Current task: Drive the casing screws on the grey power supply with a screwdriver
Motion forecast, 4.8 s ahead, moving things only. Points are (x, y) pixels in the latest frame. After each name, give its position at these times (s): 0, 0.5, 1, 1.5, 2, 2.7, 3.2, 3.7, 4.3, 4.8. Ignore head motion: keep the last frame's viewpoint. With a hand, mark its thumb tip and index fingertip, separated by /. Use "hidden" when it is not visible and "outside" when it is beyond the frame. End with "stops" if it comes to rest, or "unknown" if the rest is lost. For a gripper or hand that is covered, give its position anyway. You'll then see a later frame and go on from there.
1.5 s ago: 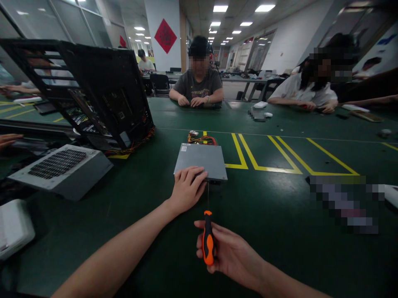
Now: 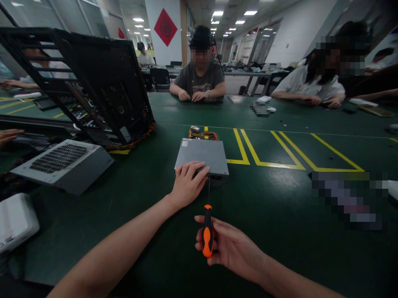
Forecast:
right hand: (211, 223)/(199, 219) (211, 228)/(200, 224) (211, 239)/(203, 228) (211, 233)/(205, 227) (213, 223)/(209, 223) (213, 219)/(209, 221) (216, 215)/(204, 216) (214, 216)/(205, 218) (212, 222)/(207, 221) (210, 233)/(205, 223)

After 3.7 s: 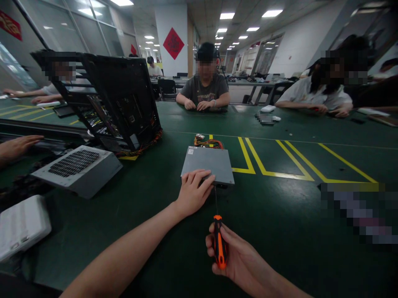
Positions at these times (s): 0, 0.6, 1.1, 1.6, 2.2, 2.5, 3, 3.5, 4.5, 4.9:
orange and black screwdriver: (219, 233) (218, 234) (217, 234) (213, 233) (212, 233) (215, 233) (215, 234) (216, 234) (228, 234) (225, 233)
right hand: (221, 226)/(211, 228) (218, 232)/(213, 231) (216, 244)/(211, 233) (216, 238)/(205, 228) (215, 239)/(206, 231) (216, 252)/(211, 238) (218, 242)/(209, 234) (219, 246)/(211, 236) (220, 230)/(217, 232) (224, 224)/(217, 233)

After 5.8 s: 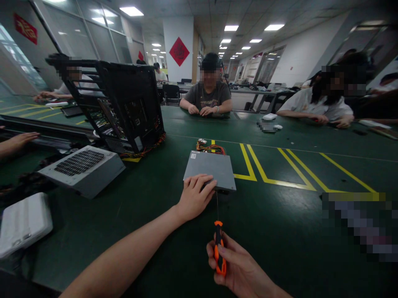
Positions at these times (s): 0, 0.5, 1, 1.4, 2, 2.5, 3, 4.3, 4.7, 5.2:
right hand: (218, 244)/(215, 238) (219, 237)/(208, 231) (216, 245)/(207, 235) (216, 250)/(212, 240) (216, 251)/(211, 240) (217, 251)/(211, 241) (217, 251)/(212, 240) (219, 242)/(213, 238) (221, 235)/(212, 235) (221, 233)/(210, 232)

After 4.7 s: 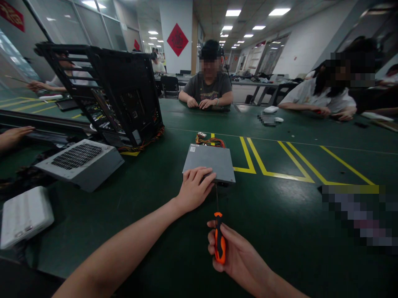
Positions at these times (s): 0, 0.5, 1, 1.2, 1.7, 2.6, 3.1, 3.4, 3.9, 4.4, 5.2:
orange and black screwdriver: (219, 230) (218, 230) (219, 231) (220, 231) (220, 231) (219, 231) (220, 231) (219, 231) (220, 231) (221, 231) (228, 232)
right hand: (220, 225)/(211, 225) (220, 223)/(209, 223) (221, 224)/(214, 226) (222, 221)/(209, 221) (221, 223)/(215, 225) (222, 222)/(211, 221) (220, 224)/(216, 225) (221, 222)/(210, 223) (222, 223)/(214, 225) (220, 228)/(216, 227) (229, 251)/(223, 232)

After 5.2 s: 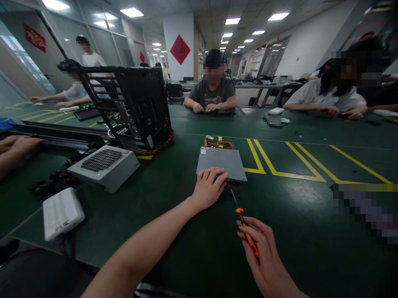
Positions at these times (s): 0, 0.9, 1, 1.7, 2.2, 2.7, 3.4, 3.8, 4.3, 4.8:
orange and black screwdriver: (244, 226) (232, 225) (233, 225) (231, 225) stops
right hand: (246, 244)/(240, 226) (237, 254)/(224, 240) (239, 253)/(227, 240) (236, 254)/(230, 243) (234, 255)/(229, 242) (233, 254)/(225, 239) (231, 252)/(222, 236) (235, 253)/(229, 240) (233, 254)/(226, 240) (234, 253)/(224, 240)

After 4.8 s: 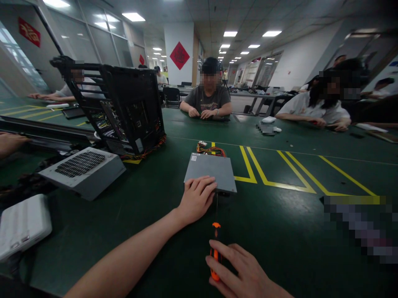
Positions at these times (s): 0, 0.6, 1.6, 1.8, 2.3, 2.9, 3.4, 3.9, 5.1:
right hand: (218, 278)/(209, 261) (217, 276)/(204, 266) (217, 277)/(205, 257) (216, 278)/(206, 260) (220, 281)/(212, 262) (220, 278)/(210, 260) (217, 280)/(208, 261) (218, 280)/(209, 258) (224, 271)/(212, 260)

